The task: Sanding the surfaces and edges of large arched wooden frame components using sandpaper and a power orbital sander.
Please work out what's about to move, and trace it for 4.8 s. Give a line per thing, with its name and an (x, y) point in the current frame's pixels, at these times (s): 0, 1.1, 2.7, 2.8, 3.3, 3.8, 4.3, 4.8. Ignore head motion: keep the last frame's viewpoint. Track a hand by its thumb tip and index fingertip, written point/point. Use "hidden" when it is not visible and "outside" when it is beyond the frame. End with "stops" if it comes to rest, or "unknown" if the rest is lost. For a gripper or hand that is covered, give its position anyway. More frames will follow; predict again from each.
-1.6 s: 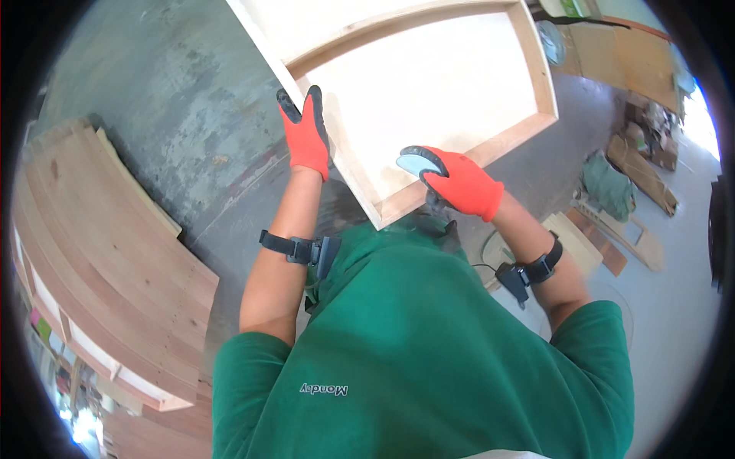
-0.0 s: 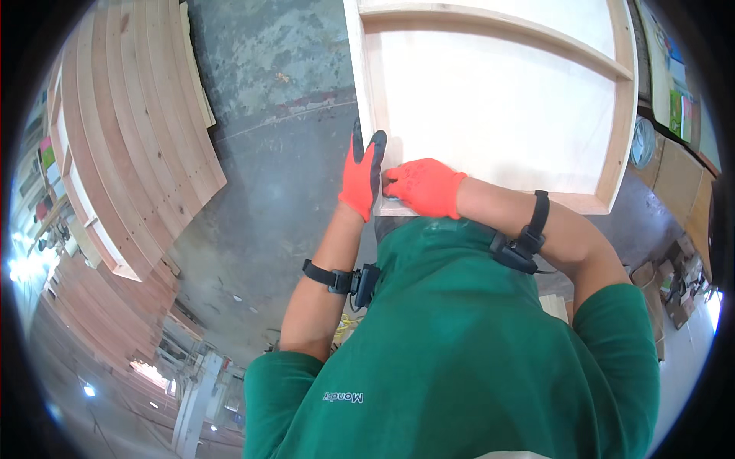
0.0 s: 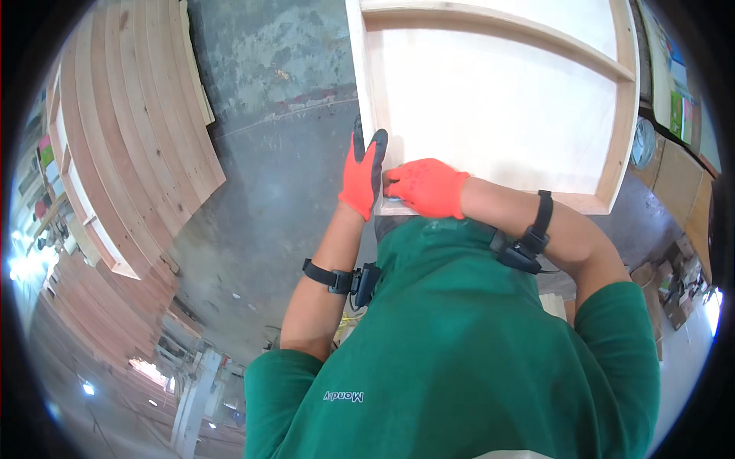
worn light blue folded sandpaper: (393, 195) (390, 190) (406, 184) (405, 186) (416, 173) (419, 190) (409, 190) (410, 196)
left hand: (377, 135)/(371, 122) (383, 137)/(367, 120) (388, 140)/(371, 124) stops
right hand: (406, 196)/(390, 194) (412, 188)/(394, 184) (419, 196)/(402, 196) (417, 194)/(400, 194) (425, 186)/(407, 179) (429, 193)/(417, 190) stops

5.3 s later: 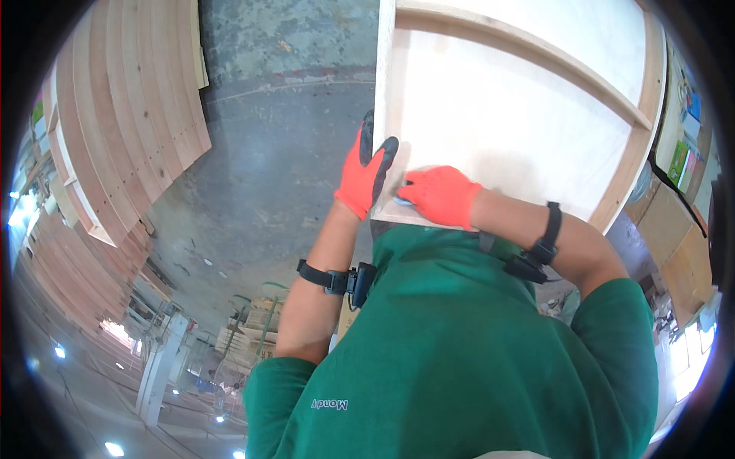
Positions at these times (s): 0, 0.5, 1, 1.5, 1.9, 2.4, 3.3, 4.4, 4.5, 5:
worn light blue folded sandpaper: (403, 200) (402, 203) (406, 184) (402, 193) (422, 192) (402, 188) (386, 193) (445, 201) (440, 196) (402, 189)
right hand: (416, 198)/(402, 195) (417, 198)/(401, 193) (420, 196)/(400, 187) (419, 199)/(406, 193) (435, 197)/(426, 191) (416, 195)/(400, 189) (405, 199)/(389, 194) (456, 202)/(443, 196) (449, 197)/(436, 188) (416, 201)/(396, 191)

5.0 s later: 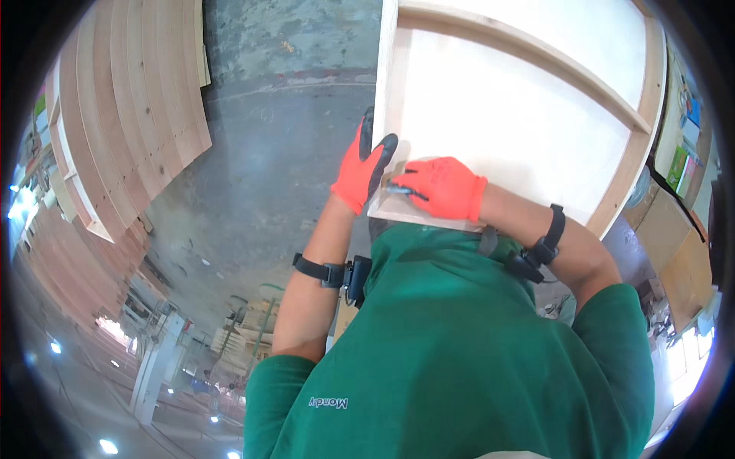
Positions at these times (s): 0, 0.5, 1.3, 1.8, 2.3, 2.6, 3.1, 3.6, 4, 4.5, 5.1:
worn light blue folded sandpaper: (400, 189) (402, 180) (428, 191) (503, 146) (428, 16) (410, 20) (422, 103) (463, 217) (525, 256) (496, 280) (580, 267)
left hand: (392, 138)/(374, 113) (389, 138)/(372, 112) (376, 130)/(358, 112) (392, 136)/(361, 112) (402, 136)/(369, 106) (403, 142)/(371, 104) (401, 135)/(376, 101) (378, 123)/(356, 106) (348, 134)/(335, 128) (330, 133)/(298, 139) (576, 118)/(560, 85)
right hand: (414, 201)/(394, 191) (417, 195)/(395, 183) (449, 197)/(438, 194) (504, 142)/(500, 122) (429, 2)/outside (413, 9)/(426, 1) (429, 106)/(438, 93) (476, 231)/(484, 214) (530, 263)/(541, 252) (497, 286)/(500, 281) (588, 269)/(591, 264)

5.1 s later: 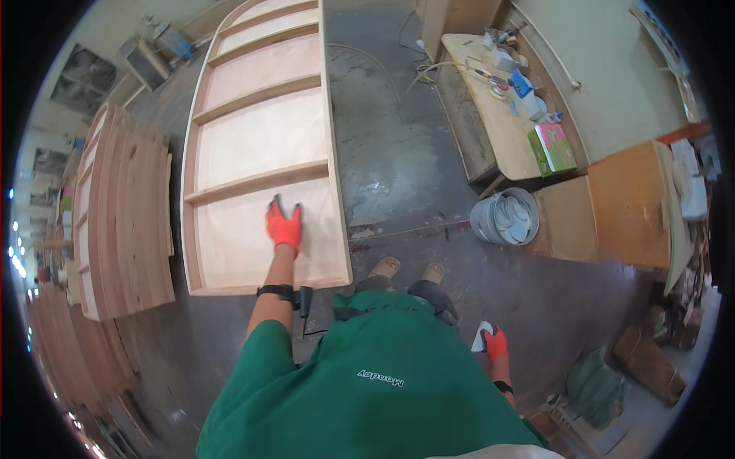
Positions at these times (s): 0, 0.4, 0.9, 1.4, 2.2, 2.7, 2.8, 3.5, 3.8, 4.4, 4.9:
worn light blue folded sandpaper: (481, 336) (523, 305) (517, 242) (509, 147) (506, 135) (506, 135) (506, 135) hidden hidden hidden hidden
gray-blue folded sandpaper: (513, 108) (513, 108) (513, 108) (513, 108) (496, 100) (484, 94) (452, 72) (330, 97) (334, 95) (276, 85) (274, 122)
left hand: (298, 206)/(275, 195) (354, 213)/(323, 201) (332, 175)/(311, 172) (316, 189)/(306, 203) (361, 131)/(348, 139) (402, 103)/(385, 107) (397, 102)/(383, 106) (331, 108)/(331, 109) (334, 102)/(334, 109) (290, 86)/(297, 88) (282, 119)/(279, 122)
right hand: (482, 331)/(494, 325) (524, 297)/(531, 292) (517, 232)/(520, 226) (512, 139)/(513, 133) (509, 128)/(515, 131) (479, 85)/(483, 86) (454, 65)/(455, 68) (339, 76)/(324, 85) (324, 84)/(312, 93) (279, 75)/(266, 93) (283, 105)/(257, 120)

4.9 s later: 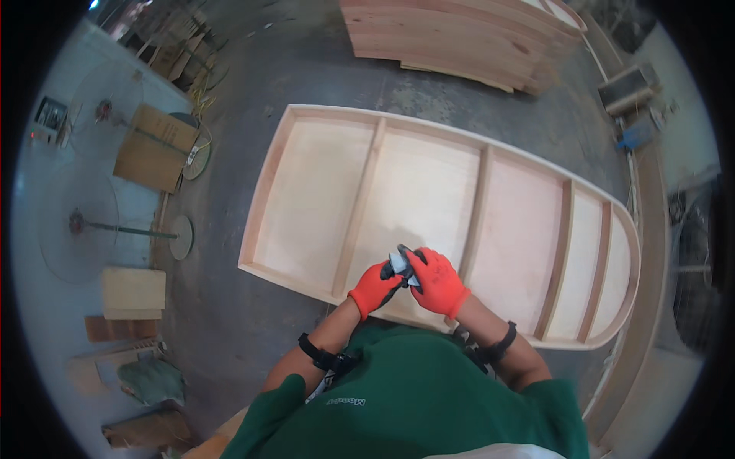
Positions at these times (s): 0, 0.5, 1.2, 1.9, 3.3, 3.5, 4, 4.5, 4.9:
gray-blue folded sandpaper: (401, 265) (375, 216) (299, 107) (442, 131) (624, 217) (632, 257) (607, 329) (620, 213) (623, 221)
left hand: (402, 275)/(407, 266) (375, 225)/(385, 229) (388, 228)/(376, 208) (350, 221)/(339, 204) (555, 246)/(550, 223) (554, 243)/(549, 220) (554, 243)/(547, 219) (551, 248)/(545, 223) (549, 248)/(539, 224)
right hand: (413, 284)/(405, 250) (381, 238)/(371, 201) (309, 111)/(311, 104) (444, 136)/(446, 131) (621, 223)/(621, 216) (629, 262)/(631, 258) (607, 327)/(609, 328) (617, 219)/(618, 212) (620, 227)/(621, 218)

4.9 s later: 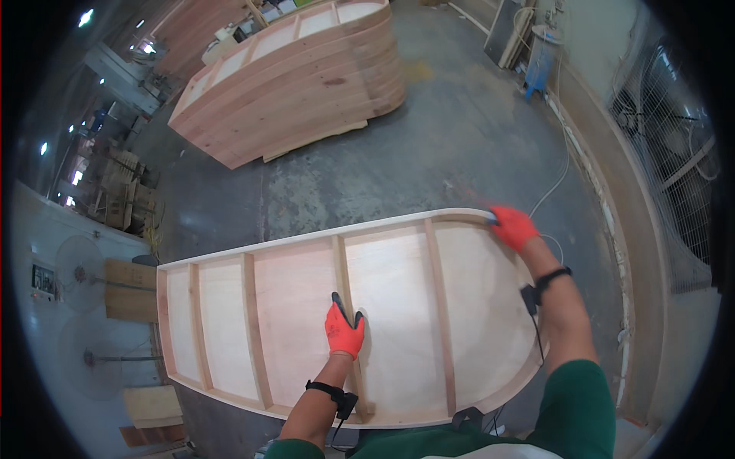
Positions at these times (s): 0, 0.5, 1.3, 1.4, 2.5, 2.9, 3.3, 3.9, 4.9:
gray-blue folded sandpaper: (490, 217) (550, 346) (524, 380) (514, 385) (321, 411) (279, 402) (258, 394) (201, 380) (171, 360)
left hand: (362, 315)/(333, 296) (357, 315)/(335, 289) (282, 336)/(276, 318) (281, 336)/(276, 319) (220, 327)/(219, 309) (176, 301)/(171, 289) (178, 303)/(184, 303) (186, 311)/(194, 307) (171, 351)/(180, 348)
right hand: (493, 226)/(492, 211) (546, 346)/(552, 345) (521, 375)/(521, 375) (512, 380)/(512, 380) (313, 407)/(326, 412) (270, 395)/(288, 405) (251, 387)/(268, 401) (195, 376)/(208, 386) (169, 367)/(174, 364)

